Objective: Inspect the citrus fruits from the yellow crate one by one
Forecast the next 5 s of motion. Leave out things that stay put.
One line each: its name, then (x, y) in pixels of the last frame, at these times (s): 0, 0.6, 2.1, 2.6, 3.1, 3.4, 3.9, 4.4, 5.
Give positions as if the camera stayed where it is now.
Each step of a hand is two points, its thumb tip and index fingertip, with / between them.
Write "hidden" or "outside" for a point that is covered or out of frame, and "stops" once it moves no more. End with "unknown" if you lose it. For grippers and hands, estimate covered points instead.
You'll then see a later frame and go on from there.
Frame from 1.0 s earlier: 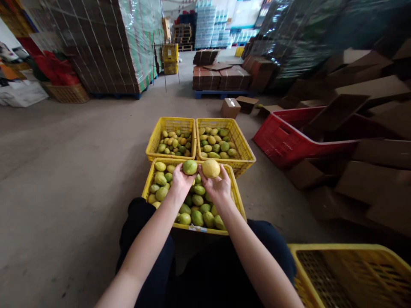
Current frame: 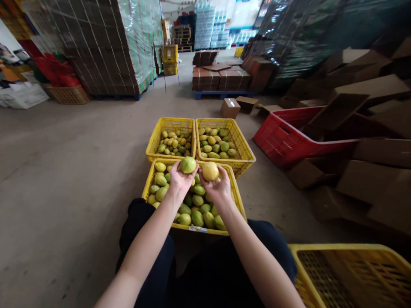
round yellow citrus fruit: (210, 171) (220, 176) (191, 237) hidden hidden hidden hidden hidden hidden
small yellow-green citrus fruit: hidden hidden hidden hidden hidden hidden hidden (160, 171) (156, 164)
left hand: (180, 160)/(186, 156) (182, 158)/(188, 158) (167, 200)/(169, 199) (172, 199)/(182, 196) (172, 200)/(173, 197) (168, 196)/(167, 193) (177, 186)/(172, 178) (153, 166)/(163, 163) (150, 160)/(158, 155)
right hand: (216, 166)/(210, 162) (226, 160)/(219, 162) (182, 230)/(183, 227) (213, 172)/(212, 173) (198, 187)/(199, 184) (198, 194)/(196, 188) (182, 185)/(189, 187) (184, 178)/(185, 178) (178, 190)/(179, 186)

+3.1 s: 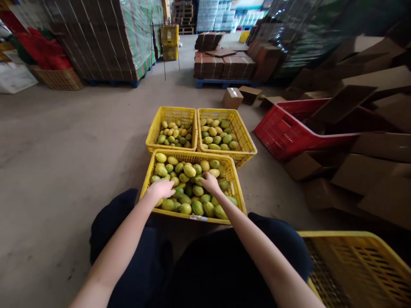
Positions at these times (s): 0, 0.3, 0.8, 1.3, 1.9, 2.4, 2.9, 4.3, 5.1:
small yellow-green citrus fruit: hidden hidden hidden (163, 163) (159, 155) (175, 156) (194, 161) (190, 158) (195, 164)
large yellow-green citrus fruit: hidden hidden hidden hidden hidden (216, 157) (213, 165) (221, 162) (222, 169)
left hand: (175, 191)/(175, 188) (170, 188)/(169, 185) (180, 178)/(175, 170) (156, 158)/(166, 154) (152, 151)/(160, 146) (167, 147)/(179, 147) (188, 150)/(200, 148) (186, 145)/(187, 145) (195, 144)/(199, 157)
right hand: (200, 179)/(200, 176) (199, 186)/(197, 180) (185, 177)/(192, 178) (187, 170)/(187, 170) (180, 181)/(181, 177) (222, 143)/(211, 147) (223, 151)/(212, 151) (230, 147)/(221, 148) (228, 155)/(222, 157)

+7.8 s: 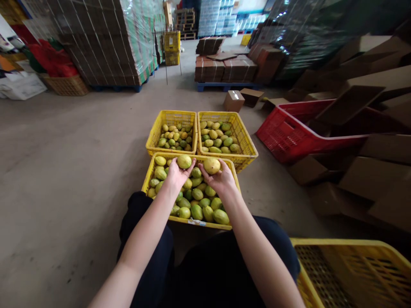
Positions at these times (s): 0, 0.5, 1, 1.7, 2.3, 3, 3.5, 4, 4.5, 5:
left hand: (179, 156)/(184, 151) (181, 156)/(187, 153) (180, 148)/(187, 148) (178, 148)/(183, 148) (181, 149)/(188, 147) (179, 151)/(186, 146) stops
right hand: (218, 159)/(210, 157) (215, 159)/(207, 158) (222, 150)/(212, 156) (215, 153)/(212, 155) (218, 153)/(212, 156) (220, 159)/(217, 158) (221, 160)/(216, 159) (227, 162)/(222, 160) (222, 160)/(215, 157) (223, 158)/(214, 157)

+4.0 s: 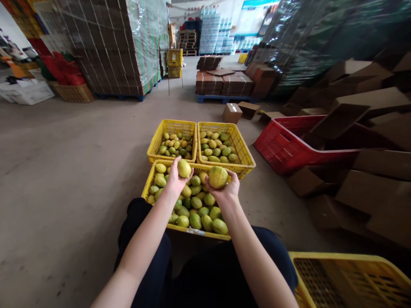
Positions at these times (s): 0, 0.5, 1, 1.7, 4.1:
left hand: (180, 157)/(181, 158) (177, 159)/(181, 157) (179, 159)/(184, 158) (180, 154)/(183, 161) (172, 171)/(180, 172)

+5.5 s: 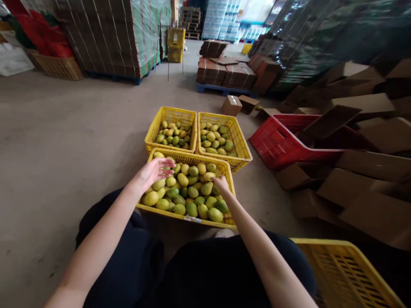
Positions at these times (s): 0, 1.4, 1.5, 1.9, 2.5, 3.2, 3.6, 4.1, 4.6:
smooth oval yellow citrus fruit: hidden (156, 174) (156, 174) (133, 165) (138, 163) (158, 165) (164, 164) (155, 164) (161, 164)
right hand: (210, 175)/(217, 173) (157, 191)/(156, 160) (156, 188)/(157, 159) (194, 182)/(194, 181) (180, 181)/(187, 180) unknown

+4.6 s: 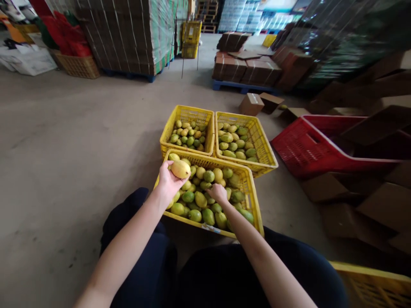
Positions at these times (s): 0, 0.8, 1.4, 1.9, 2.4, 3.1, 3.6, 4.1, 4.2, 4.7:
smooth oval yellow citrus fruit: (180, 169) (188, 167) (193, 165) (201, 147) (227, 169) (223, 166) (228, 163) (233, 159) (232, 163) (227, 161)
large bumpy green citrus fruit: hidden hidden hidden (263, 168) (251, 176) (249, 173) (244, 168) (252, 167) (249, 171) (249, 167)
left hand: (173, 161)/(177, 159) (180, 159)/(184, 157) (186, 155)/(189, 154) (195, 138)/(207, 134) (221, 151)/(236, 151) (222, 153)/(235, 147) (221, 156)/(229, 150) (239, 158)/(231, 143) (241, 159)/(235, 147) (219, 149)/(229, 141)
right hand: (206, 190)/(210, 190) (207, 188)/(209, 190) (202, 187)/(212, 191) (279, 155)/(266, 157) (266, 164)/(256, 163) (269, 160)/(249, 160) (254, 163)/(248, 160) (255, 160)/(253, 158) (259, 160)/(255, 163) (256, 163)/(260, 153)

